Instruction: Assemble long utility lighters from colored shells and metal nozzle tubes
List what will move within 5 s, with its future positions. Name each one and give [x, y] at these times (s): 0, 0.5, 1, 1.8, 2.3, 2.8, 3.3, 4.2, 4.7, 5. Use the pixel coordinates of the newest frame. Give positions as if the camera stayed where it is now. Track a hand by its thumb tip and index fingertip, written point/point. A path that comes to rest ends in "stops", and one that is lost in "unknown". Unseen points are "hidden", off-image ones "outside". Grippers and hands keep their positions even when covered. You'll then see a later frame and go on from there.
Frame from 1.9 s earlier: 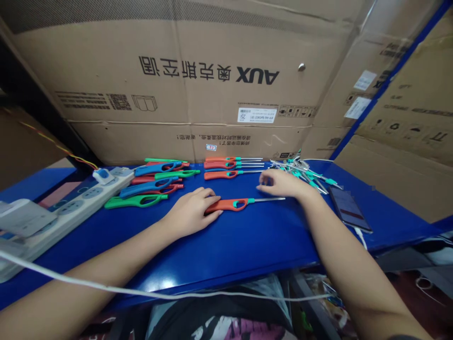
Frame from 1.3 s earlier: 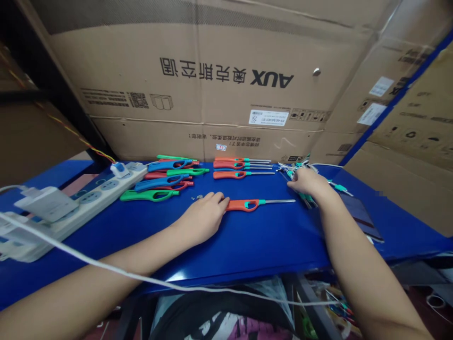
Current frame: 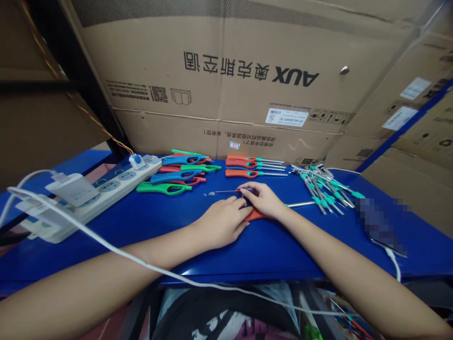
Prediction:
orange utility lighter: [258, 214] [264, 211] [268, 208] stops
small dark-handled screwdriver: [239, 191] [248, 181] [262, 175] [263, 177] stops
left hand: [248, 222]/[251, 213] [249, 219]/[254, 210] [246, 198]/[243, 187] [245, 194]/[243, 195] [244, 196]/[243, 197] [245, 198]/[243, 199] [253, 209]/[251, 211] [252, 205]/[248, 205] [251, 205]/[250, 198] [249, 203]/[248, 203]
right hand: [240, 191]/[237, 192] [249, 178]/[248, 179] [271, 163]/[267, 172] [270, 165]/[265, 174] [271, 165]/[265, 174] [269, 168]/[264, 176] [260, 179]/[264, 164] [261, 180]/[264, 157] [265, 174]/[271, 155] [264, 176]/[267, 155]

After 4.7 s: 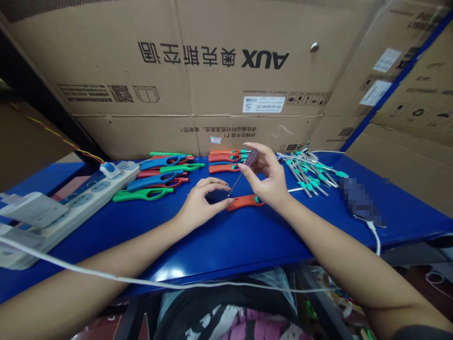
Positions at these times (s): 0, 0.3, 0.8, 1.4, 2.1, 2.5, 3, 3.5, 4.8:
small dark-handled screwdriver: [243, 172] [242, 172] [239, 178] [236, 179] stops
left hand: [234, 200]/[232, 193] [232, 198]/[231, 198] [234, 202]/[233, 203] [234, 213]/[235, 199] [233, 211]/[234, 202] stops
right hand: [241, 167]/[244, 146] [239, 170]/[241, 147] [236, 179]/[231, 159] [236, 178]/[228, 158] [235, 178]/[224, 160] [235, 178]/[224, 162] [233, 179]/[228, 165] [235, 179]/[227, 164] [235, 174]/[224, 166]

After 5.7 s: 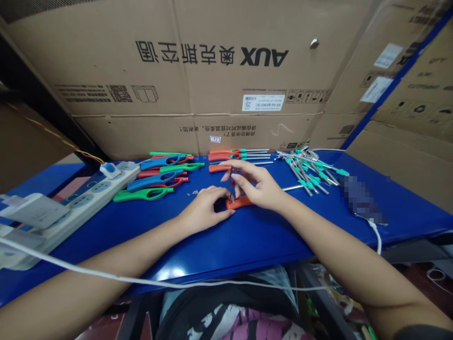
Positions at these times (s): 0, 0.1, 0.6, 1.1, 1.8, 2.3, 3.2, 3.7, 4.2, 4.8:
small dark-handled screwdriver: [234, 180] [234, 180] [236, 181] [233, 183] [233, 184] [232, 185] [233, 191] [232, 188] stops
right hand: [234, 177]/[221, 169] [231, 180]/[225, 171] [231, 180]/[229, 175] [233, 177]/[224, 169] [233, 178]/[224, 174] [235, 178]/[219, 176] [229, 183]/[220, 180] [235, 180]/[221, 180] [231, 185]/[225, 186] [233, 182]/[226, 179]

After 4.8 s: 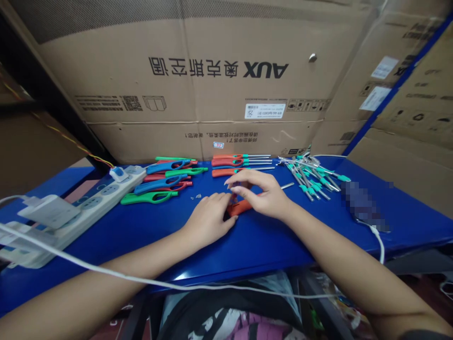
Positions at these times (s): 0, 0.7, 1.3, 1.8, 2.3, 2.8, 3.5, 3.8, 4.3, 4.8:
orange utility lighter: [246, 205] [246, 173] [237, 168] stops
small dark-handled screwdriver: [236, 190] [301, 140] [299, 144] [297, 147] hidden hidden hidden hidden hidden hidden
blue lighter shell half: [166, 167] [166, 167] [166, 167] [166, 167] [166, 167] [166, 167] [175, 164] [179, 162] [177, 162] [229, 188]
left hand: [232, 215]/[231, 207] [222, 174]/[230, 169] [220, 170]/[223, 166] [219, 171]/[222, 167] [221, 173]/[221, 167] [222, 170]/[220, 166] [198, 161]/[195, 161] [177, 167]/[175, 161] [175, 167]/[173, 162] [229, 185]/[229, 187]
right hand: [236, 186]/[229, 184] [298, 143]/[293, 141] [292, 150]/[287, 149] [292, 155]/[286, 154] [291, 175]/[286, 171] [292, 187]/[283, 180] [278, 170]/[280, 174] [263, 172]/[263, 173] [256, 176]/[255, 176] [243, 192]/[241, 184]

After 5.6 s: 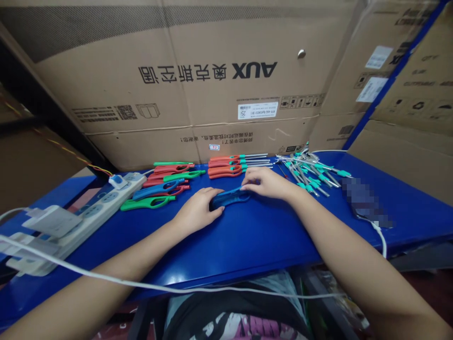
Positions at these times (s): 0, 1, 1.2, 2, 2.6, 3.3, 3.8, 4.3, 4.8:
blue lighter shell half: [231, 198] [240, 215] [239, 213] [238, 208] [237, 207] stops
metal nozzle tube with white wires: hidden hidden hidden hidden hidden [270, 154] [248, 182] [252, 195] [251, 190]
left hand: [223, 208]/[227, 193] [218, 203]/[223, 191] [216, 204]/[224, 196] [229, 216]/[226, 208] [227, 215]/[226, 208] [223, 213]/[224, 205] [223, 196]/[220, 175] [231, 200]/[236, 194] [233, 206]/[232, 192]
right hand: [242, 189]/[243, 190] [244, 206]/[252, 206] [240, 201]/[251, 203] [301, 174]/[304, 168] [298, 163]/[302, 164] [269, 159]/[272, 157] [248, 184]/[248, 183] [252, 199]/[252, 199] [250, 197]/[253, 195]

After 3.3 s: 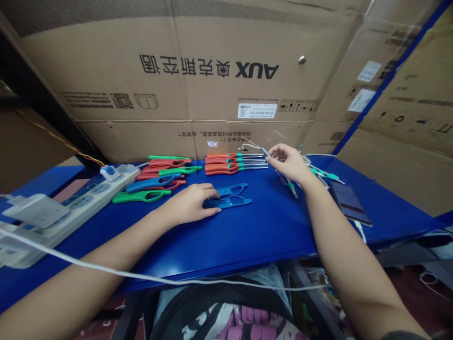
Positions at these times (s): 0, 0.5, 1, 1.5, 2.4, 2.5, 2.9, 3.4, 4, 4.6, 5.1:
metal nozzle tube with white wires: [268, 154] [245, 180] [248, 192] [247, 188] [248, 204] [249, 203] [250, 198] [251, 200] stops
left hand: [219, 209]/[220, 201] [220, 192]/[218, 171] [229, 196]/[233, 190] [230, 202]/[230, 189] [225, 193]/[227, 192] [224, 194]/[227, 192] [223, 196]/[224, 197] [224, 199]/[227, 198] [224, 200]/[226, 201] [223, 200]/[226, 203] [221, 207]/[224, 204]
right hand: [266, 159]/[269, 157] [245, 181]/[244, 181] [248, 196]/[247, 196] [246, 194]/[248, 192] [252, 207]/[251, 207] [252, 205]/[252, 207] [252, 201]/[253, 197] [254, 202]/[255, 202] stops

